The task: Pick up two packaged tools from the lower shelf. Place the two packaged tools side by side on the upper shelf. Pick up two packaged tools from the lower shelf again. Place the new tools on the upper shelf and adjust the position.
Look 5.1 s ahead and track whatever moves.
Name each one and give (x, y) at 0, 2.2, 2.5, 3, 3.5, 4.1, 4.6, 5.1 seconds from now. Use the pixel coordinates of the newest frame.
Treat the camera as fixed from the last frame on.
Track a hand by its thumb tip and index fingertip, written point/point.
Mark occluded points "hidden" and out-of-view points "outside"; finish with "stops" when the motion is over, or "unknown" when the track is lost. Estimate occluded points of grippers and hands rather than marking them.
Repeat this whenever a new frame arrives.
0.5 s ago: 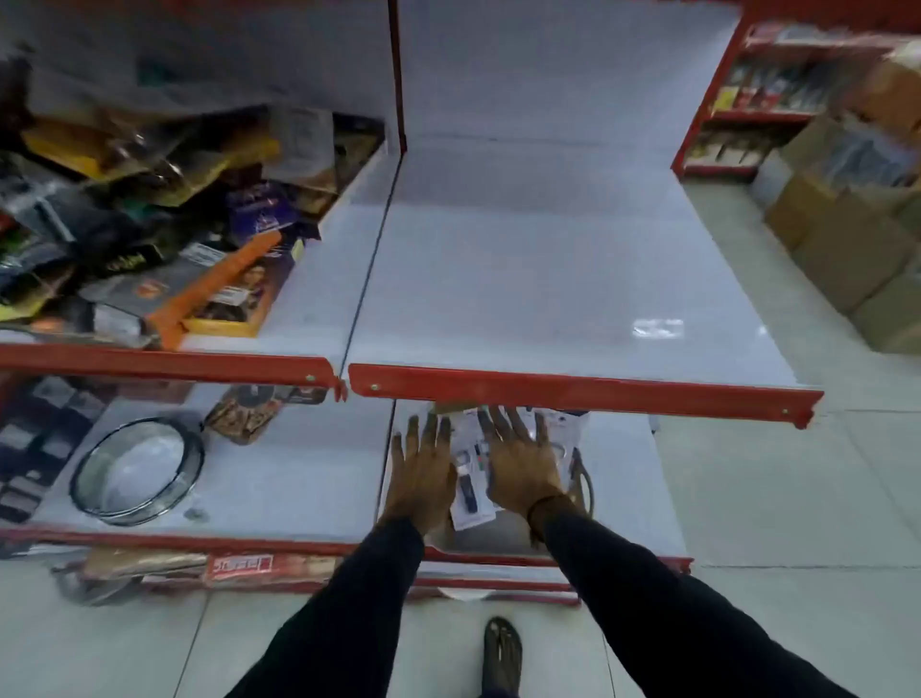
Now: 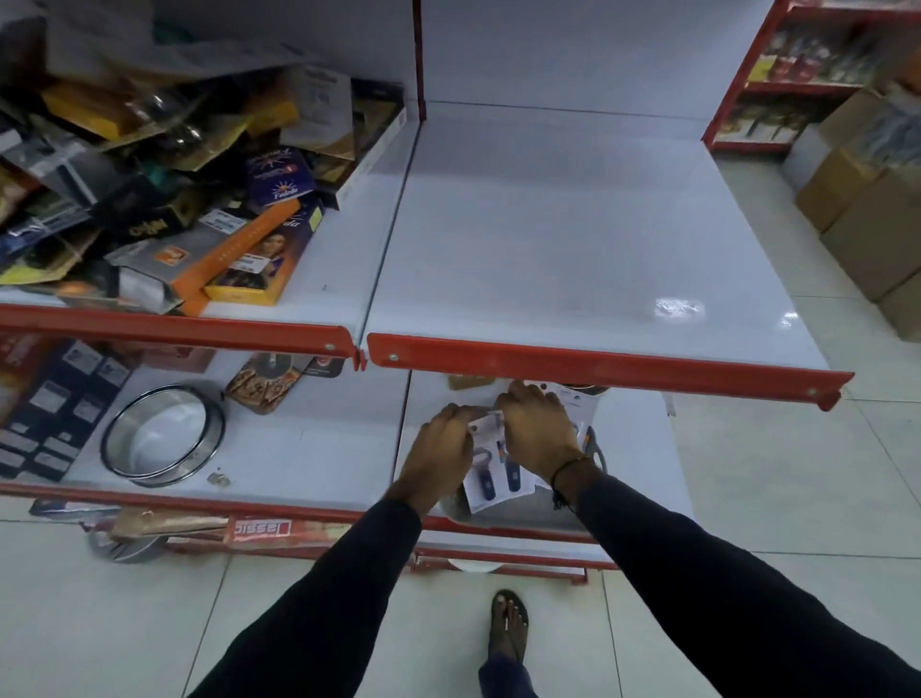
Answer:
packaged dark navy bottle opener: (484, 465) (473, 295) (473, 295) (473, 295) (473, 295) (481, 297) (487, 300) (501, 284)
packaged blue-grey bottle opener: (512, 461) (552, 302) stops
packaged white bottle opener: hidden (524, 447) (536, 468) (627, 259) (608, 306) stops
packaged white bottle opener: hidden (563, 456) (578, 472) (758, 262) (694, 324) stops
left hand: (464, 434)/(484, 409) (533, 404)/(542, 382) (540, 451)/(534, 455) (616, 174)/(625, 157) (544, 260)/(545, 223) (465, 323)/(488, 266) (530, 329)/(528, 262) (564, 331)/(560, 258)
right hand: (523, 433)/(507, 413) (583, 425)/(578, 403) (595, 462)/(586, 438) (789, 173)/(755, 170) (632, 260)/(630, 217) (546, 331)/(532, 277) (585, 323)/(570, 249) (615, 336)/(599, 278)

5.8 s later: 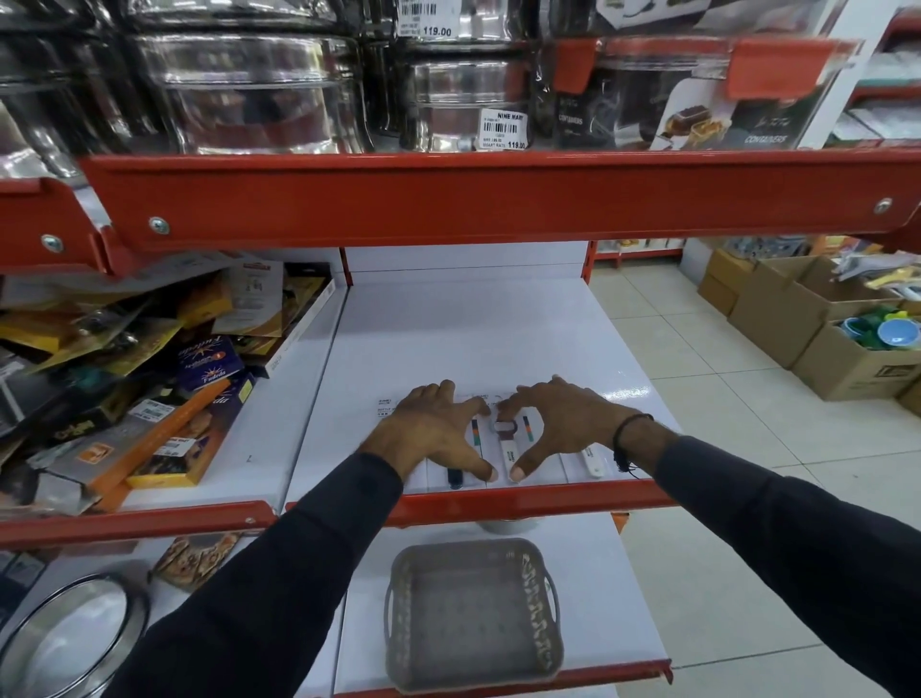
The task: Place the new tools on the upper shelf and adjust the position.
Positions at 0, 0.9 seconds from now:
packaged white bottle opener: (587, 449) (565, 436)
right hand: (504, 468)/(497, 416) (561, 466)/(545, 409)

